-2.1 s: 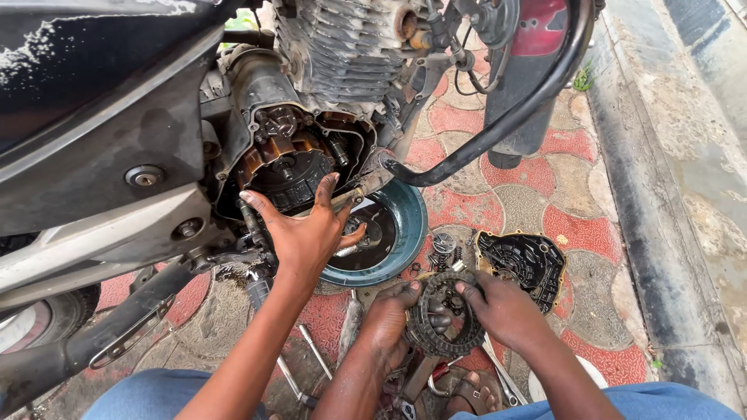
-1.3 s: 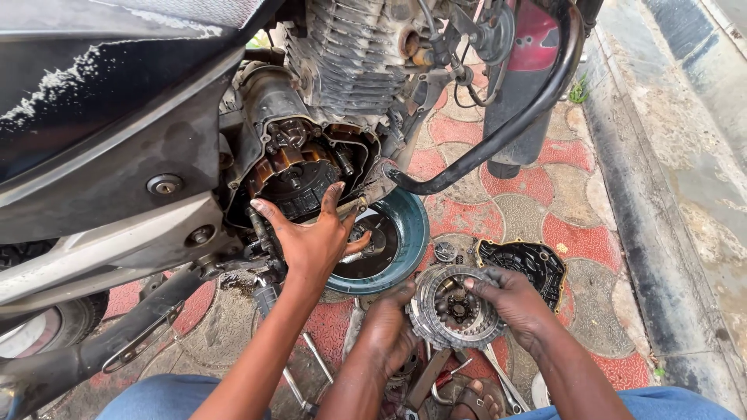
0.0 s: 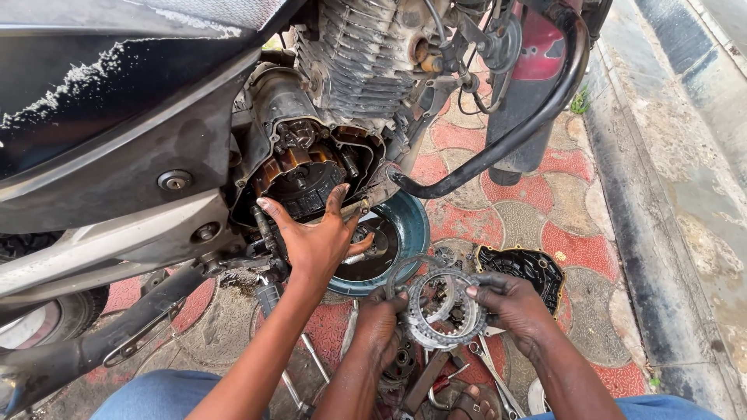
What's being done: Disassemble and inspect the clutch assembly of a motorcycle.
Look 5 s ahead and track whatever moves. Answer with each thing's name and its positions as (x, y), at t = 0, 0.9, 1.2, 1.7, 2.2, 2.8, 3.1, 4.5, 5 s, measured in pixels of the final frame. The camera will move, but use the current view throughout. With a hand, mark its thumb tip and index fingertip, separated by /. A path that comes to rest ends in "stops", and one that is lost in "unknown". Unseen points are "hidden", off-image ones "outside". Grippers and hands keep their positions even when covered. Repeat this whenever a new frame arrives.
stack of dark clutch friction plates: (448, 307) (454, 317) (450, 313) (461, 300) (455, 299) (453, 301) (454, 306) (464, 300) (454, 300)
stack of steel clutch plates: (434, 303) (435, 306) (429, 312) (426, 306) (422, 302) (421, 301) (414, 302) (419, 301) (422, 307)
left hand: (256, 231)/(333, 175) (269, 243)/(328, 175) (281, 252)/(329, 178) (269, 246)/(331, 177) (287, 261)/(327, 179) (284, 257)/(328, 178) (283, 252)/(327, 176) (292, 262)/(327, 180) (262, 241)/(328, 176)

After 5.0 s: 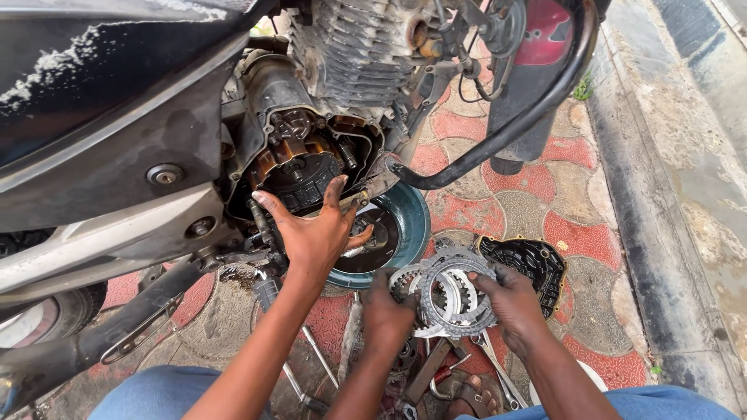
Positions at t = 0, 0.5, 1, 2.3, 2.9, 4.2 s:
stack of dark clutch friction plates: (458, 293) (460, 293) (468, 290) (474, 292) (517, 274) (563, 298)
stack of steel clutch plates: (425, 300) (430, 299) (422, 302) (413, 300) (391, 286) (439, 324)
left hand: (263, 234)/(329, 167) (259, 231)/(331, 168) (264, 237)/(325, 165) (264, 227)/(324, 166) (275, 235)/(322, 166) (258, 207)/(366, 172)
right hand: (472, 277)/(469, 273) (472, 280)/(470, 268) (482, 276)/(480, 265) (488, 275)/(476, 270) (521, 285)/(526, 281) (558, 292)/(551, 284)

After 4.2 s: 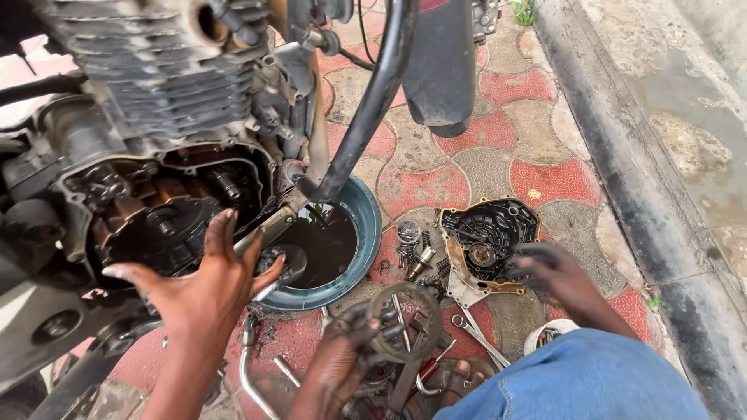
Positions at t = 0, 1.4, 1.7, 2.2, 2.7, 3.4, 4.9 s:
stack of dark clutch friction plates: (531, 264) (553, 282) stops
stack of steel clutch plates: (405, 323) (413, 280) (413, 280) (413, 280) (413, 280) hidden hidden
splined clutch hub with holes: (373, 371) (373, 371) (369, 363) (362, 349) (374, 338) (358, 327) (325, 365)
left hand: (101, 282)/(225, 202) (210, 324)/(190, 225) (224, 316)/(204, 226) (178, 298)/(183, 210) (161, 299)/(192, 211) (212, 321)/(198, 224) (218, 333)/(191, 236)
right hand: (521, 261)/(516, 250) (419, 325)/(377, 277) (409, 334)/(375, 291) (361, 391)/(362, 324) (378, 365)/(374, 308) (346, 365)/(345, 282) outside/(290, 330)

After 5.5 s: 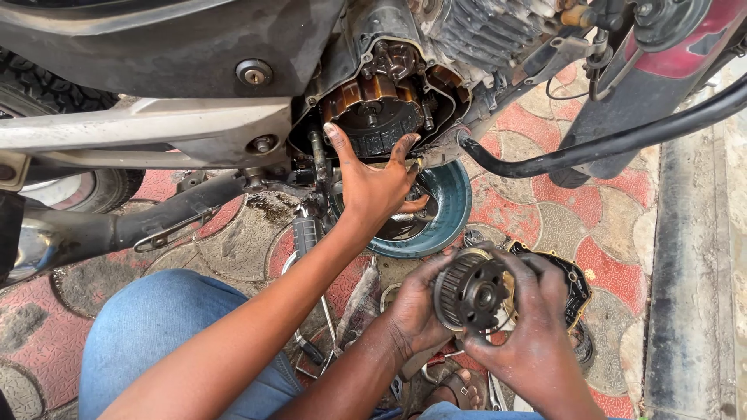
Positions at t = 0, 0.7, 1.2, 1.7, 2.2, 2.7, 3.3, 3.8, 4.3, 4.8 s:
splined clutch hub with holes: (472, 292) (470, 295) (475, 303) (479, 310) (464, 299) (456, 299) (451, 307) (444, 302) (453, 300) (454, 294)
thin metal spring ring: (476, 292) (646, 306) (569, 304) (549, 346) (565, 390) hidden hidden hidden hidden hidden
left hand: (342, 210)/(401, 128) (340, 193)/(413, 123) (359, 221)/(413, 129) (354, 219)/(412, 129) (353, 213)/(412, 128) (430, 229)/(470, 236) (428, 219)/(477, 249) (426, 216)/(474, 246) (433, 218)/(469, 243) (432, 218)/(472, 242)
right hand: (469, 337)/(502, 251) (723, 344)/(647, 241) (580, 308)/(552, 297) (538, 321)/(535, 300) (572, 358)/(569, 313) (527, 351)/(517, 325) (492, 382)/(489, 352) (493, 378)/(494, 342) (494, 378)/(498, 343) (494, 369)/(503, 339)

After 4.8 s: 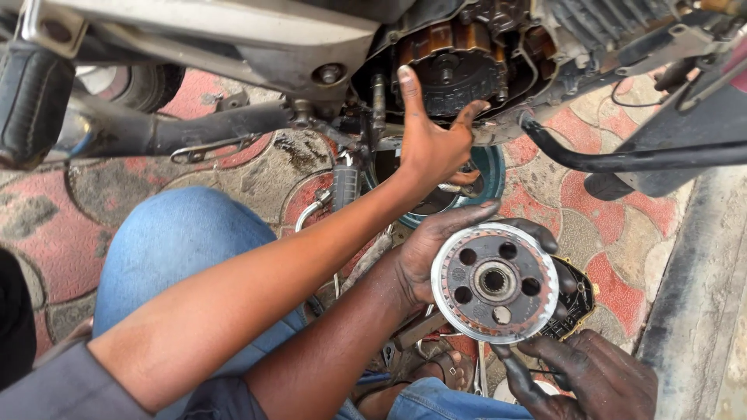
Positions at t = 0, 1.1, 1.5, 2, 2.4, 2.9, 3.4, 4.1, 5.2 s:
splined clutch hub with holes: (494, 281) (476, 243) (474, 249) (492, 282) (502, 309) (495, 307) (494, 303) (501, 295) (512, 273)
thin metal spring ring: hidden (533, 303) (539, 300) (542, 320) (521, 312) (510, 312) (510, 308) (538, 328) (510, 273)
left hand: (488, 200)/(526, 234) (388, 164)/(489, 104) (377, 146)/(484, 103) (394, 187)/(480, 112) (393, 186)/(479, 112) (392, 185)/(479, 113) (396, 191)/(480, 112) (378, 188)/(466, 109) (380, 188)/(465, 117)
right hand: (512, 363)/(531, 336) (570, 294)/(562, 283) (576, 295)/(566, 284) (567, 298)/(554, 285) (556, 299)/(548, 285) (542, 308)/(542, 292) (542, 310)/(541, 295) (553, 394)/(564, 392) (517, 331)/(525, 323)

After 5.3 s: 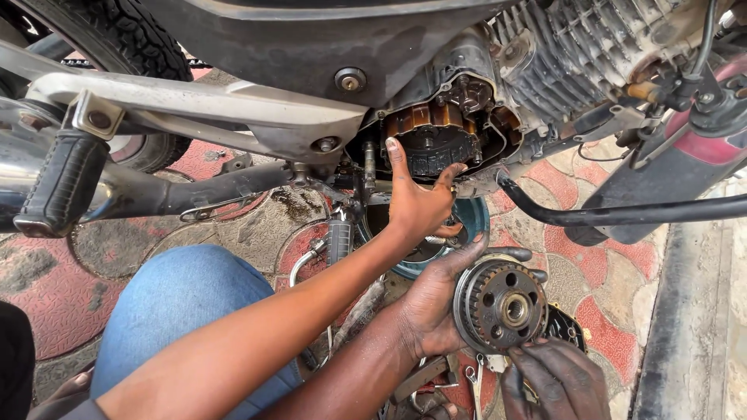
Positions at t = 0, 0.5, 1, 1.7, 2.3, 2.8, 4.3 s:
splined clutch hub with holes: (503, 306) (499, 311) (495, 335) (493, 336) (492, 341) (487, 330) (493, 334)
thin metal spring ring: (501, 306) (496, 311) (492, 335) (492, 336) (492, 341) (564, 358) (493, 332)
right hand: (510, 363)/(516, 356) (495, 376)/(521, 354) (472, 377)/(540, 297) (467, 375)/(524, 295) (470, 376)/(523, 299) (524, 390)/(612, 349) (468, 368)/(534, 295)

